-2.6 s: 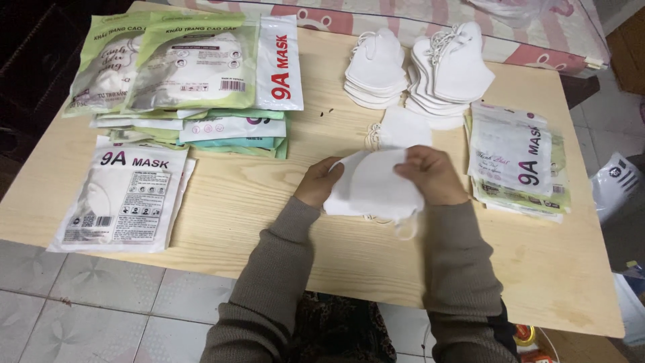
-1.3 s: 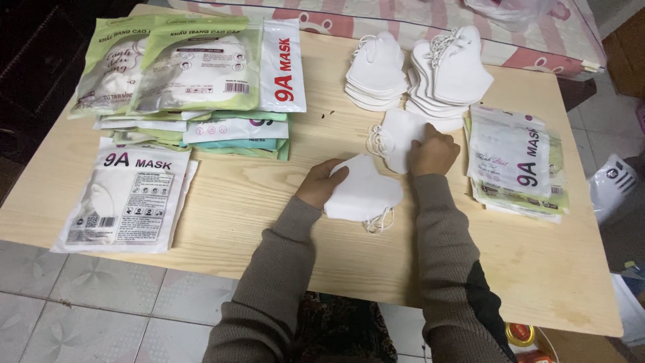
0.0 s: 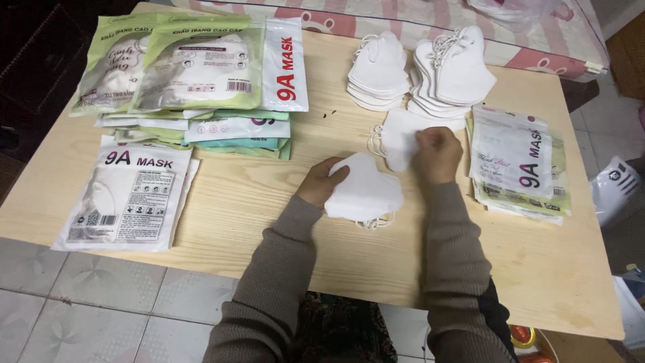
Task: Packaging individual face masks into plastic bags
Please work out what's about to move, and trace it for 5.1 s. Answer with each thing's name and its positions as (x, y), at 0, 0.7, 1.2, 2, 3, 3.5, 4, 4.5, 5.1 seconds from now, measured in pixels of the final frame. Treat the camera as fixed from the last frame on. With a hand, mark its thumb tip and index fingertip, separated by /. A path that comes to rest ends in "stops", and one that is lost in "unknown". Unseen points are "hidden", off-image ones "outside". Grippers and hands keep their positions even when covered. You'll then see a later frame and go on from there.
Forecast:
white folded face mask: (405, 137) (405, 135) (382, 196) (370, 195) (368, 195) hidden hidden hidden hidden
white folded face mask: hidden hidden (406, 130) (409, 135) (414, 148) (370, 198) (372, 196) (374, 195) hidden
white folded face mask: hidden hidden hidden hidden hidden (407, 131) (408, 135) (408, 134) (376, 200)
right hand: (417, 135)/(423, 133) (428, 131)/(430, 125) (382, 174)/(383, 155) (422, 138)/(446, 126) (449, 121)/(449, 118) (365, 177)/(368, 159) (421, 141)/(450, 126) (435, 132)/(436, 129) (369, 182)/(365, 156)

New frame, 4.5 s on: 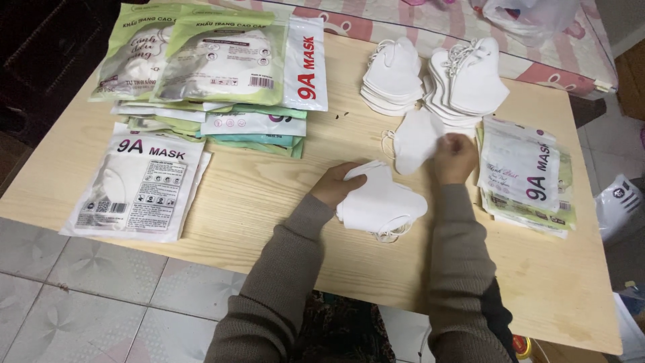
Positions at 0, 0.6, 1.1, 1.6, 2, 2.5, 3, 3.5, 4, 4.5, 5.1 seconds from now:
stack of white face masks: (379, 202) (374, 206) (376, 201) (379, 200) (379, 200) (361, 194) (376, 205) (364, 156) (385, 158) (383, 160) (383, 171)
white folded face mask: (417, 140) (385, 204) (378, 198) (380, 197) (380, 197) hidden hidden hidden hidden hidden hidden
white folded face mask: hidden (418, 134) (418, 134) (414, 141) (435, 138) (396, 219) (377, 204) hidden hidden hidden hidden
left hand: (365, 174)/(367, 167) (361, 167)/(362, 165) (369, 176)/(366, 168) (367, 176)/(366, 167) (366, 176)/(364, 168) (364, 176)/(366, 169) (372, 175)/(371, 167) (343, 151)/(338, 145) (377, 185)/(359, 145) (370, 172)/(364, 156) (386, 191)/(356, 141)
right hand: (443, 140)/(445, 137) (379, 186)/(376, 160) (382, 158)/(388, 149) (428, 145)/(443, 146) (450, 132)/(468, 119) (399, 199)/(393, 191) (370, 182)/(384, 176) (387, 176)/(382, 175) (376, 190)/(403, 150) (375, 188)/(390, 162) (375, 193)/(414, 145)

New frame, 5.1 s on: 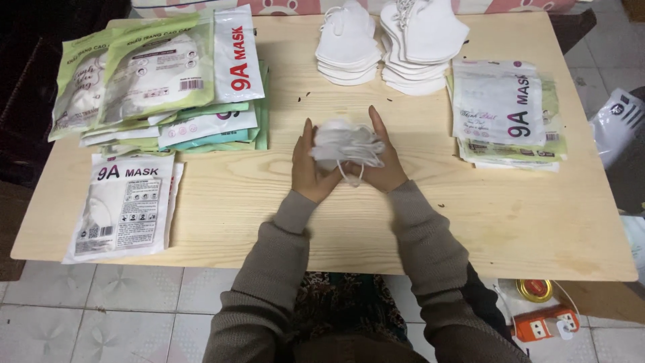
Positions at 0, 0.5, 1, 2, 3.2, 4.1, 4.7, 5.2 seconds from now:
stack of white face masks: (345, 145) (343, 146) (342, 142) (341, 159) (334, 169) stops
left hand: (349, 165)/(307, 122) (353, 170)/(317, 119) (341, 163)/(332, 150) (322, 141)/(306, 122) (314, 134)/(335, 137) stops
right hand: (344, 169)/(374, 111) (345, 168)/(370, 112) (339, 166)/(367, 111) (347, 161)/(355, 136) (349, 169)/(347, 150) (346, 161)/(344, 134) (345, 162)/(346, 129) (343, 169)/(339, 147)

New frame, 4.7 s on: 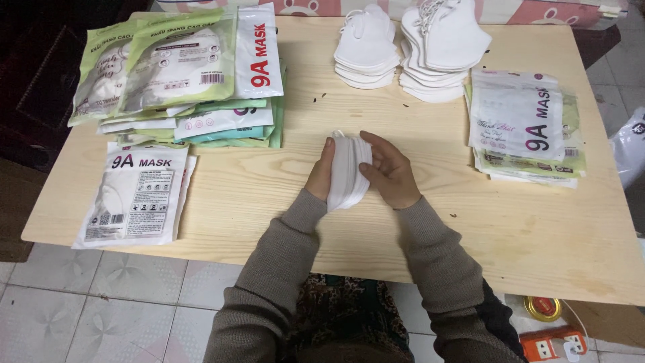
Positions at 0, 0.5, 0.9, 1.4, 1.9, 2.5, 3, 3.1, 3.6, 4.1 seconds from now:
stack of white face masks: (348, 172) (347, 172) (347, 172) (348, 172) (348, 172) (349, 172) (350, 171) (350, 171) (350, 171) (360, 143)
left hand: (331, 136)/(344, 139) (331, 136)/(345, 140) (331, 137)/(345, 139) (332, 136)/(346, 140) (333, 138)/(344, 142) (333, 138)/(346, 147) (335, 137)/(349, 145) (334, 137)/(348, 147) (334, 139)/(347, 149) (325, 131)/(329, 138)
right hand: (359, 165)/(362, 133) (357, 173)/(354, 151) (356, 169)/(357, 139) (357, 169)/(355, 149) (359, 164)/(354, 146) (362, 161)/(359, 144) (363, 161)/(361, 139) (361, 162)/(357, 147) (357, 166)/(362, 134) (385, 145)/(398, 123)

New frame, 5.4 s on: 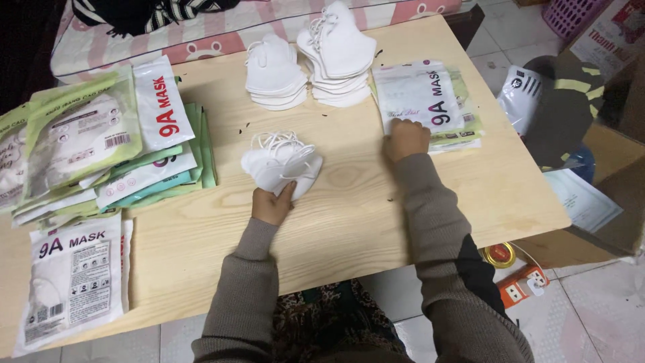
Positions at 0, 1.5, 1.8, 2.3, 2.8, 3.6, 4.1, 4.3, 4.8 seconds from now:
stack of white face masks: (282, 167) (187, 232) (130, 289) (141, 295) (306, 221) (366, 185) (362, 189) (365, 189) (356, 198)
white 9A MASK plastic bag: (417, 99) (346, 177) (301, 197) (287, 254) (290, 264) (289, 210) (266, 208) (279, 218) (271, 218)
left hand: (296, 182)/(292, 183) (222, 224)/(220, 225) (174, 280)/(143, 263) (180, 281)/(159, 265) (318, 287)/(296, 250) (278, 243)/(268, 225) (302, 231)/(296, 222) (312, 228)/(298, 219) (312, 225)/(307, 210)
right hand: (388, 137)/(396, 128) (338, 141)/(330, 139) (262, 168)/(265, 175) (230, 196)/(225, 191) (326, 220)/(328, 200) (376, 188)/(379, 168) (375, 194)/(376, 174) (378, 196)/(378, 176) (363, 203)/(364, 176)

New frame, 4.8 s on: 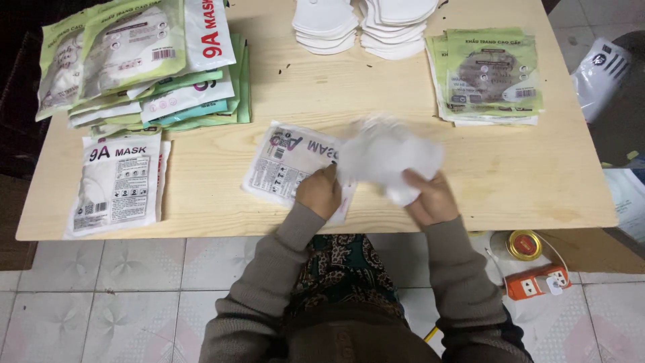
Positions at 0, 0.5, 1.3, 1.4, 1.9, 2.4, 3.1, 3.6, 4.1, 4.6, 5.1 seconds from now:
stack of white face masks: (391, 159) (359, 181) (339, 190) (330, 184) (318, 178) (316, 190) (296, 187) (296, 187) (296, 187) (276, 189) (314, 219)
white 9A MASK plastic bag: (298, 169) (301, 169) (306, 175) (308, 175) (317, 180) (326, 189) (303, 189) (303, 189) (303, 189) (283, 188) (317, 213)
left hand: (338, 184)/(336, 168) (327, 171)/(327, 161) (348, 185)/(352, 162) (353, 188)/(359, 165) (361, 204)/(364, 197) (362, 227)/(354, 186) (367, 239)/(363, 190) (344, 240)/(351, 210) (324, 230)/(330, 199) (297, 222)/(302, 201) (299, 218)/(303, 199)
right hand: (396, 169)/(403, 140) (384, 183)/(379, 165) (364, 200)/(363, 192) (359, 198)/(358, 191) (365, 188)/(361, 186) (351, 179)/(348, 169) (340, 202)/(345, 163) (401, 208)/(403, 191) (394, 194)/(391, 181) (400, 194)/(398, 182) (371, 187)/(370, 177)

